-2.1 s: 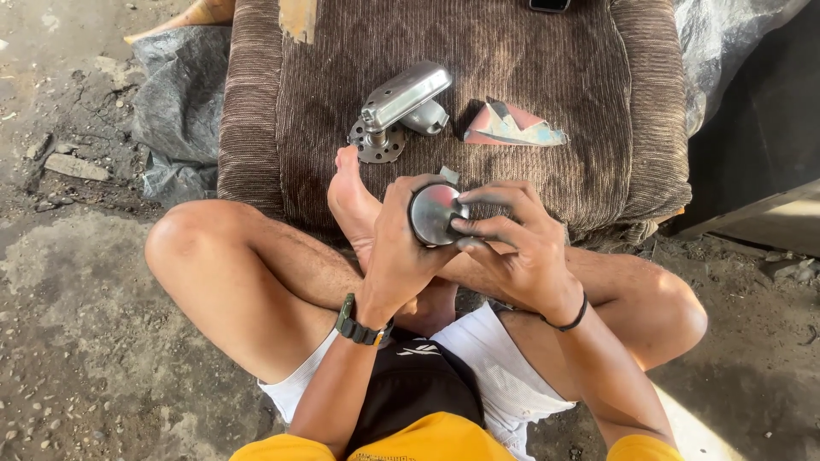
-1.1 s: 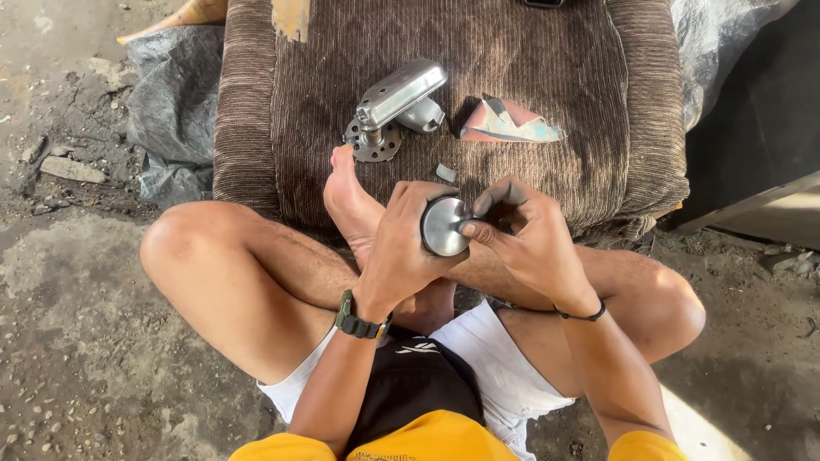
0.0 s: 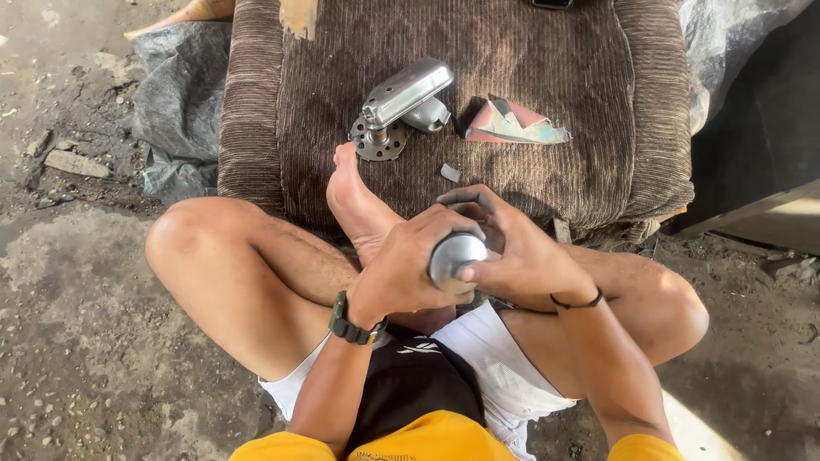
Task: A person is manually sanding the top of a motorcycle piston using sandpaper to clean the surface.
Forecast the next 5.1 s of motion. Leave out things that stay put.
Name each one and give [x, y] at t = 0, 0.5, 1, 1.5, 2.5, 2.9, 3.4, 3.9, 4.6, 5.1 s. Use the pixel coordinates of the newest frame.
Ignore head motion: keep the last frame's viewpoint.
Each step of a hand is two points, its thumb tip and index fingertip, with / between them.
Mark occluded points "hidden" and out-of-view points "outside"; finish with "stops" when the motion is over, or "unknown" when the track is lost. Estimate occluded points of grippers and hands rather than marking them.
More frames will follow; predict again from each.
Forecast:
silver motorcycle piston: [457, 262] [462, 259] [452, 274] [466, 268] [466, 291] [459, 285] [469, 270] [463, 270] stops
left hand: [473, 292]/[477, 230] [473, 290]/[475, 231] [462, 312]/[481, 249] [464, 306]/[474, 246] [461, 322]/[482, 263] [463, 323]/[485, 261] [475, 307]/[486, 242] [477, 306]/[481, 250] [492, 285]/[481, 233] [489, 288]/[479, 230]
right hand: [457, 280]/[444, 200] [439, 287]/[435, 200] [470, 281]/[432, 221] [444, 286]/[432, 216] [463, 281]/[429, 230] [463, 288]/[434, 229] [455, 297]/[438, 219] [451, 311]/[456, 166] [450, 307]/[467, 156] [450, 313]/[457, 166]

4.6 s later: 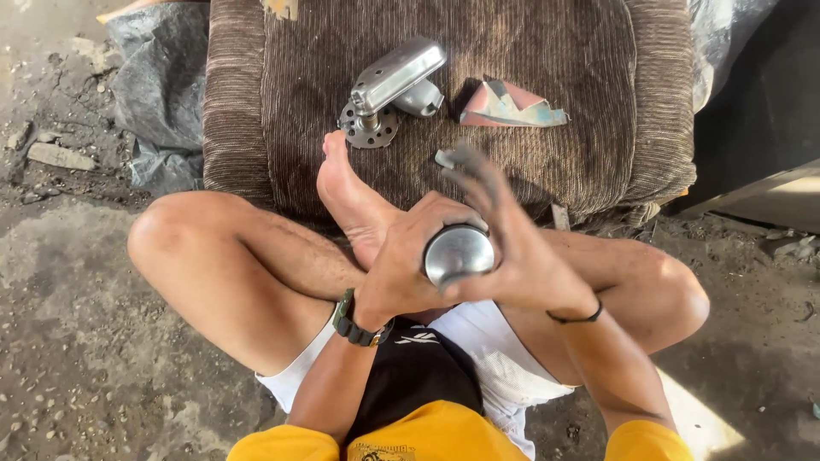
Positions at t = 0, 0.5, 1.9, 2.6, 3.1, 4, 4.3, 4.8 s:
right hand: [446, 301]/[463, 145] [445, 307]/[452, 155] [463, 281]/[493, 132] [454, 300]/[460, 152] [449, 295]/[461, 147] [455, 273]/[479, 135] [444, 282]/[460, 151] [442, 283]/[459, 150]

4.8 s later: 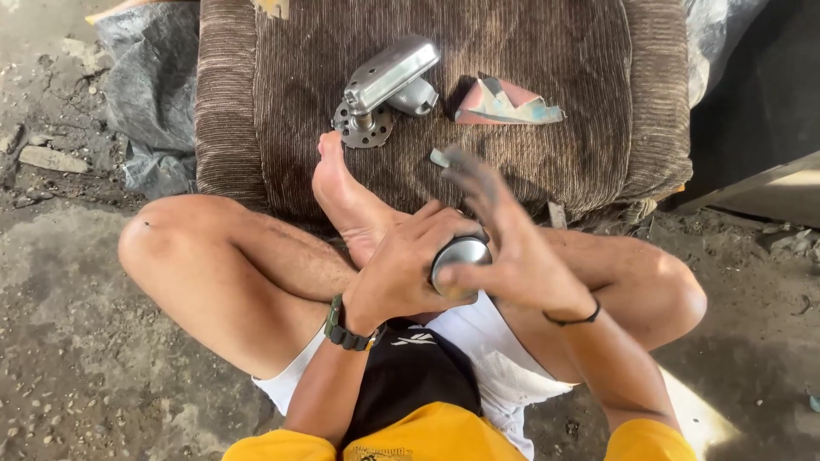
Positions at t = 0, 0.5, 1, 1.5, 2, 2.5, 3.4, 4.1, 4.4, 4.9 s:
silver motorcycle piston: [461, 265] [461, 266] [451, 264] [446, 258] [443, 259] [445, 261] [455, 267] stops
small gray sandpaper scrap: hidden hidden hidden [452, 273] [452, 274] [451, 277] [446, 294] [445, 294] [451, 292] [451, 294]
left hand: [471, 280]/[477, 239] [474, 278]/[476, 239] [476, 274]/[470, 230] [477, 269]/[464, 221] [476, 280]/[461, 224] [476, 280]/[464, 225] [482, 288]/[472, 232] [474, 289]/[472, 232] [477, 290]/[471, 231] [484, 298]/[474, 239]
right hand: [439, 286]/[455, 150] [437, 290]/[452, 156] [447, 278]/[467, 145] [445, 278]/[474, 142] [447, 287]/[473, 145] [445, 294]/[469, 147] [442, 301]/[454, 165] [442, 310]/[453, 173] stops

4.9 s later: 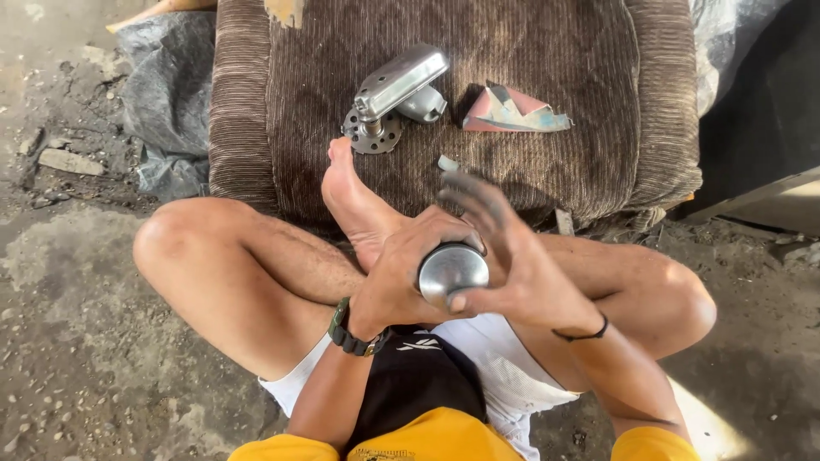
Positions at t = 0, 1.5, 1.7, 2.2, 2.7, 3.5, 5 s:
small gray sandpaper scrap: [452, 297] [440, 303] [436, 302] hidden hidden hidden hidden
left hand: [485, 301]/[475, 243] [479, 308]/[471, 238] [477, 305]/[469, 234] [486, 294]/[474, 230] [486, 298]/[477, 235] [479, 290]/[480, 239] [476, 281]/[473, 237]
right hand: [450, 314]/[454, 178] [438, 313]/[448, 172] [433, 313]/[447, 168] [436, 307]/[462, 161] [439, 305]/[463, 164] [435, 298]/[455, 172] [432, 298]/[461, 170]

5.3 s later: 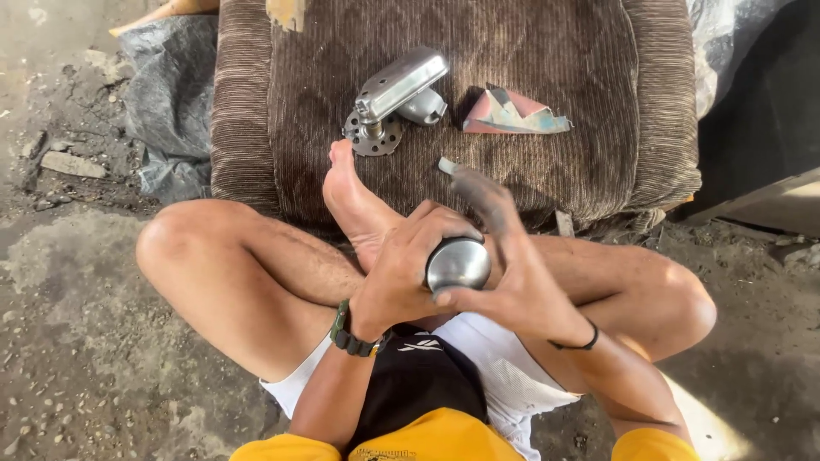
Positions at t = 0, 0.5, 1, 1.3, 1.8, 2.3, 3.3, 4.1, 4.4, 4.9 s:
silver motorcycle piston: [457, 266] [446, 262] [444, 262] [442, 261] [443, 263] [442, 264] [446, 265] [455, 262] [456, 261] [463, 266]
small gray sandpaper scrap: [438, 293] [444, 293] [456, 283] [461, 274] [465, 268] [466, 271] [463, 264] hidden hidden hidden
left hand: [486, 292]/[469, 235] [482, 293]/[464, 228] [482, 289]/[464, 228] [483, 280]/[461, 225] [478, 288]/[463, 227] [481, 286]/[463, 228] [481, 284]/[466, 228] [487, 276]/[470, 227] [484, 279]/[470, 226] [481, 276]/[476, 229]
right hand: [433, 303]/[457, 179] [434, 304]/[456, 180] [448, 295]/[469, 172] [453, 283]/[478, 161] [461, 274]/[494, 152] [462, 279]/[489, 153] [458, 270]/[492, 148] [444, 281]/[475, 156] [427, 297]/[455, 175] [427, 292]/[457, 172]

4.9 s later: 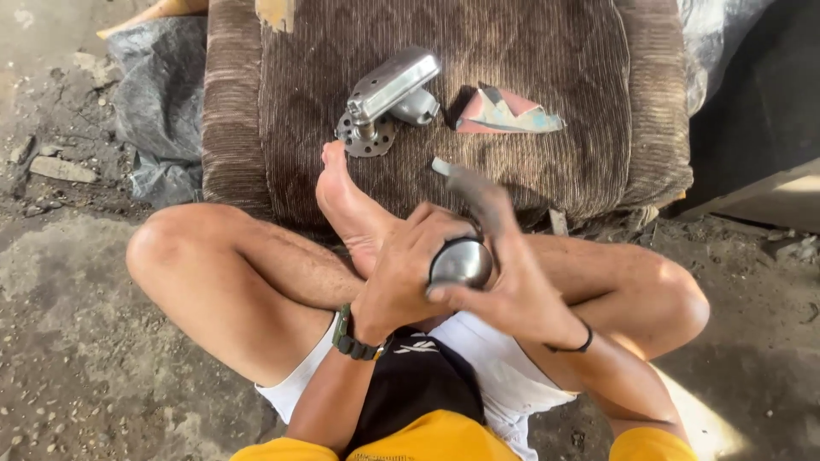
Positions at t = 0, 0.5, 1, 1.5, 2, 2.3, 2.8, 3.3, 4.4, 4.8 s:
silver motorcycle piston: [460, 268] [462, 272] [457, 269] [454, 262] [444, 237] [416, 234] [418, 227] [418, 235] [425, 245] [425, 247]
small gray sandpaper scrap: hidden hidden hidden hidden [465, 223] [424, 253] hidden hidden hidden hidden
left hand: [477, 277]/[472, 231] [477, 281]/[474, 236] [479, 274]/[469, 233] [483, 270]/[463, 223] [483, 241]/[451, 201] [453, 222]/[418, 197] [437, 226]/[411, 191] [433, 238]/[412, 195] [446, 228]/[427, 204] [442, 229]/[424, 206]
right hand: [424, 295]/[452, 174] [427, 300]/[455, 178] [433, 296]/[456, 182] [443, 284]/[457, 181] [456, 248]/[459, 225] [434, 286]/[421, 243] [415, 305]/[416, 247] [428, 307]/[420, 247] [435, 313]/[425, 251] [447, 300]/[432, 224]

